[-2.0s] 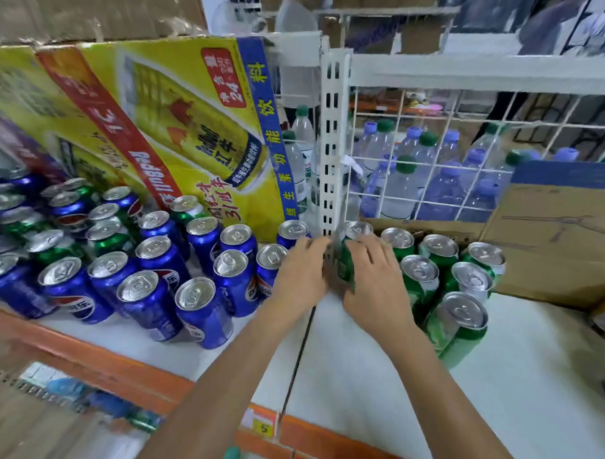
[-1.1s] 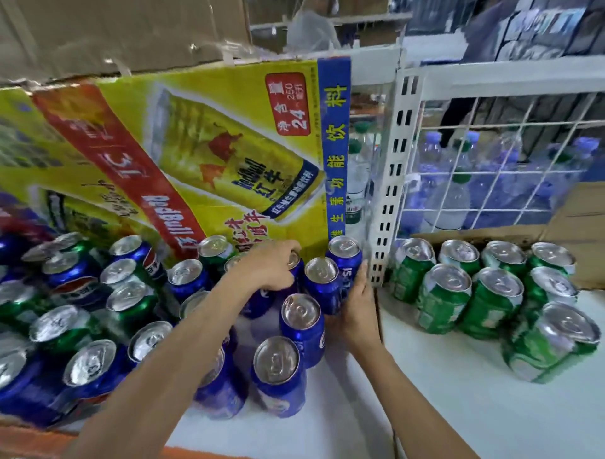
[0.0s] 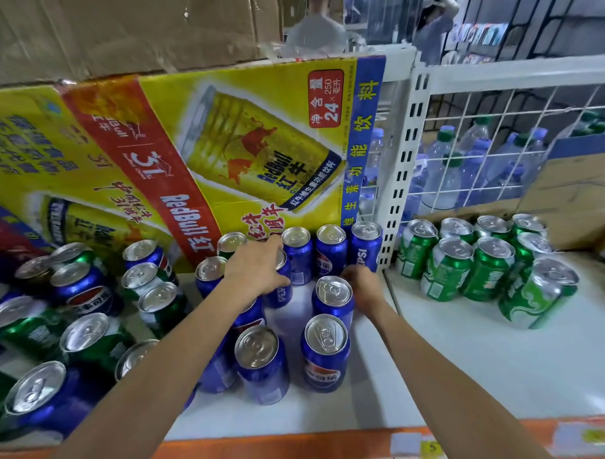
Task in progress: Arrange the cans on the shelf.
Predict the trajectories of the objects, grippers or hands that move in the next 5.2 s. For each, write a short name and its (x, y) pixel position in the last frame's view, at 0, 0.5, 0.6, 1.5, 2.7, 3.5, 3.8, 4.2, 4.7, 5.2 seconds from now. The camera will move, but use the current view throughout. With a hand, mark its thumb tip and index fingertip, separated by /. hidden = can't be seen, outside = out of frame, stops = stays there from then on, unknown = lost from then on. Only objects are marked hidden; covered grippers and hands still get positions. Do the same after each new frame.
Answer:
blue Pepsi can: (277, 280) (313, 276) (312, 280) (313, 271) stops
blue Pepsi can: (334, 300) (338, 297) (352, 284) (358, 264) stops
blue Pepsi can: (325, 352) (325, 352) (325, 352) (329, 336) (333, 308) stops
blue Pepsi can: (262, 363) (262, 363) (262, 363) (290, 303) (269, 273) (258, 249) stops
blue Pepsi can: (248, 317) (248, 317) (248, 317) (248, 317) (248, 317) (248, 317) (254, 309) (277, 281) (277, 270) (277, 270)
blue Pepsi can: (213, 276) (213, 276) (213, 276) (213, 276) (213, 276) (206, 289) (213, 287) (245, 297) (231, 282) (231, 282)
blue Pepsi can: (217, 369) (217, 369) (217, 369) (217, 369) (217, 369) (217, 369) (217, 369) (217, 369) (205, 354) (285, 313)
blue Pepsi can: (147, 369) (147, 369) (147, 369) (147, 369) (147, 369) (147, 369) (147, 369) (147, 369) (147, 369) (222, 357)
left hand: (292, 281)/(278, 245) (324, 269)/(317, 238) (324, 276)/(316, 238) (312, 301)/(293, 268) (238, 246)/(218, 236) (211, 271)/(200, 254) (213, 283)/(218, 252) (254, 290)/(251, 258) (203, 309)/(213, 275) (230, 364)/(242, 319)
right hand: (338, 282)/(338, 284) (345, 325)/(335, 293) (345, 316)/(353, 280) (323, 373)/(321, 319) (261, 276)/(255, 240) (234, 284)/(225, 261) (255, 316)/(236, 280) (282, 278)/(267, 234) (200, 372)/(193, 307) (288, 311)/(266, 275)

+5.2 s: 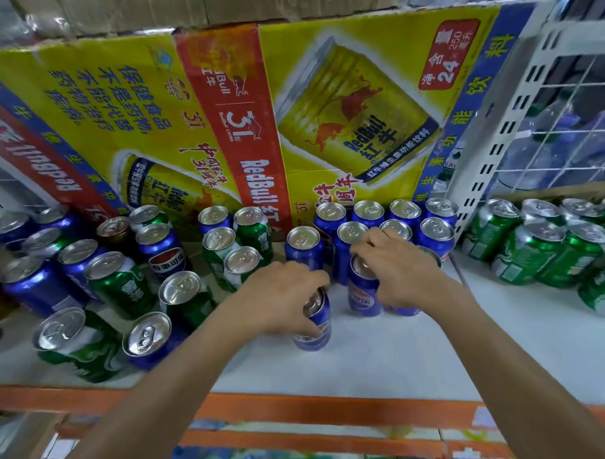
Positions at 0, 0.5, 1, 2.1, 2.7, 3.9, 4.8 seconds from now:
blue Pepsi can: (366, 284) (378, 278) stops
blue Pepsi can: (312, 320) (343, 300) stops
green Sprite can: (220, 250) (222, 257) (224, 263) (532, 234) (571, 280) hidden hidden
green Sprite can: (244, 268) (244, 268) (249, 280) outside outside hidden hidden
green Sprite can: (187, 300) (187, 300) (187, 300) (187, 300) (187, 300) (187, 300) (212, 283)
green Sprite can: (252, 230) (252, 230) (252, 230) (252, 230) (252, 230) (252, 230) (238, 239)
left hand: (323, 327)/(329, 285) (274, 249)/(267, 230) (217, 258)/(233, 227) (579, 248)/(535, 202) (576, 288)/(575, 238) (261, 289)/(244, 257) (238, 274)/(213, 243)
right hand: (373, 281)/(348, 245) (315, 259)/(300, 226) (246, 291)/(246, 244) (574, 239)/outside outside (277, 297)/(261, 256) (243, 247)/(235, 204)

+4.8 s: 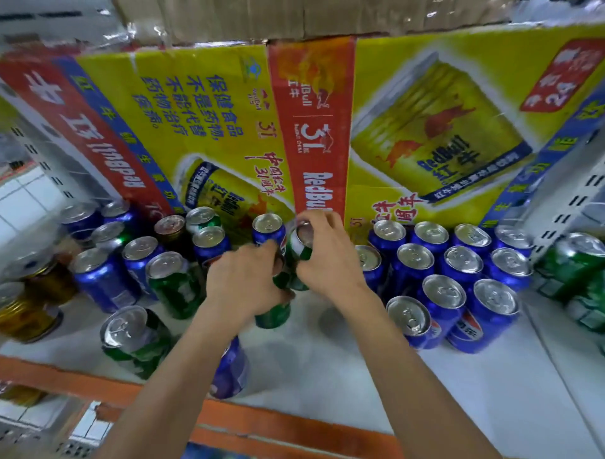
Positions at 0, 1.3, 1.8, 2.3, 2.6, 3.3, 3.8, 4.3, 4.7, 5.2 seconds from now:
blue Pepsi can: (227, 367) (227, 367) (227, 367) (227, 367) (227, 367) (276, 289) (333, 237) stops
blue Pepsi can: (268, 230) (268, 230) (268, 230) (268, 230) (268, 230) (270, 235) (281, 244) (336, 276) (332, 269) (332, 269)
green Sprite can: (272, 298) outside outside outside stops
green Sprite can: (300, 254) outside outside stops
green Sprite can: (137, 341) (137, 341) (137, 341) (137, 341) (137, 341) (137, 341) (137, 341) (137, 341) (137, 341) (150, 341)
left hand: (295, 290)/(271, 254) outside outside (575, 309)/(533, 270) (357, 314)/(333, 280) (261, 252)/(254, 222) (299, 250)/(275, 227) (344, 295)/(329, 252) (264, 278)/(250, 239) (171, 343)/(155, 278)
right hand: (302, 262)/(298, 217) outside outside (583, 320)/(561, 293) (377, 326)/(368, 292) (261, 312)/(273, 267) (330, 250)/(331, 205) (329, 246)/(340, 217) (271, 262)/(271, 238) (219, 260)/(207, 214)

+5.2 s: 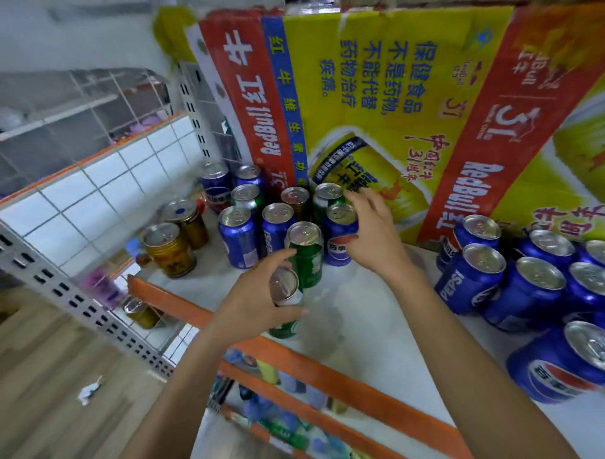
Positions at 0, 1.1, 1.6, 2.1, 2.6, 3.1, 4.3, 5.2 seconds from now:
blue Pepsi can: (340, 234) (340, 234) (340, 234) (340, 234) (340, 234) (340, 234) (340, 234) (412, 238)
blue Pepsi can: (278, 226) (278, 226) (278, 226) (278, 226) (278, 226) (278, 226) (278, 226) (386, 258)
green Sprite can: (284, 302) (496, 354) outside outside outside outside hidden hidden
green Sprite can: (304, 254) (594, 375) outside outside outside outside hidden hidden
left hand: (313, 310)/(301, 245) (565, 382)/(549, 313) outside outside outside outside (332, 268)/(323, 241) (398, 267)/(389, 224)
right hand: (352, 239)/(346, 190) (589, 358)/outside outside outside outside outside (363, 282)/(372, 240) (419, 237)/(402, 197)

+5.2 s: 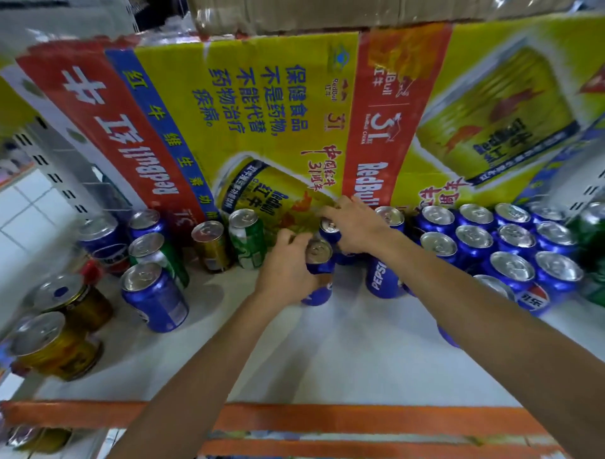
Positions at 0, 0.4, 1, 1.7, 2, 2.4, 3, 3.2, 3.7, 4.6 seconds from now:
blue Pepsi can: (336, 238) (348, 231) (349, 237) (363, 232) (363, 232) (363, 232) (363, 232) (363, 232) hidden hidden
blue Pepsi can: (319, 271) (365, 293) (420, 294) (418, 289) (418, 289) (418, 289) hidden hidden hidden hidden
green Sprite can: (248, 238) (248, 238) (248, 238) (242, 243) (244, 241) (270, 253) (439, 279) outside outside outside
gold Red Bull can: (213, 245) (213, 245) (213, 245) (211, 243) (216, 251) (226, 260) (373, 246) (534, 282) outside outside
left hand: (331, 276)/(312, 236) (378, 306)/(374, 257) (408, 305)/(410, 265) (232, 264)/(218, 219) (225, 258)/(219, 223) (240, 265)/(227, 234) (392, 257)/(367, 210) (514, 290)/(495, 229) outside outside
right hand: (342, 240)/(316, 207) (361, 228)/(350, 208) (352, 228)/(342, 213) (244, 249)/(240, 209) (244, 246)/(244, 213) (265, 259)/(282, 214) (409, 270)/(430, 221) (571, 309)/(589, 246) outside outside

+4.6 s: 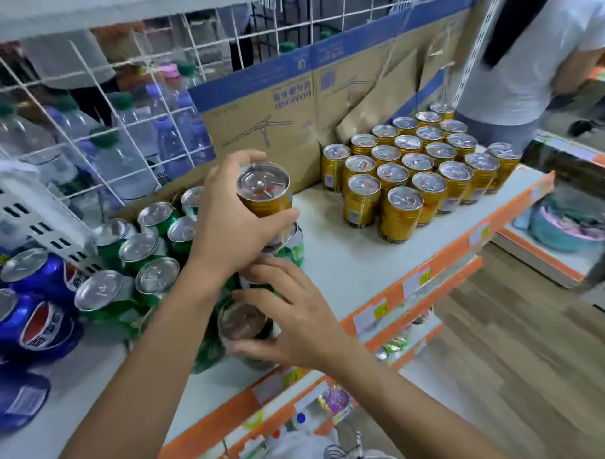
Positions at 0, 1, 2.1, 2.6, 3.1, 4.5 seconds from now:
green Sprite can: (246, 329) hidden hidden (265, 322) (265, 322) hidden
gold Red Bull can: (267, 202) (565, 102) (524, 119) (543, 120) hidden hidden
left hand: (298, 211)/(266, 155) (534, 127)/(501, 94) (489, 139)/(465, 129) (389, 200)/(367, 196) outside unknown
right hand: (222, 332)/(241, 285) (489, 144)/(510, 97) (486, 121)/(485, 110) (399, 194)/(376, 184) outside outside

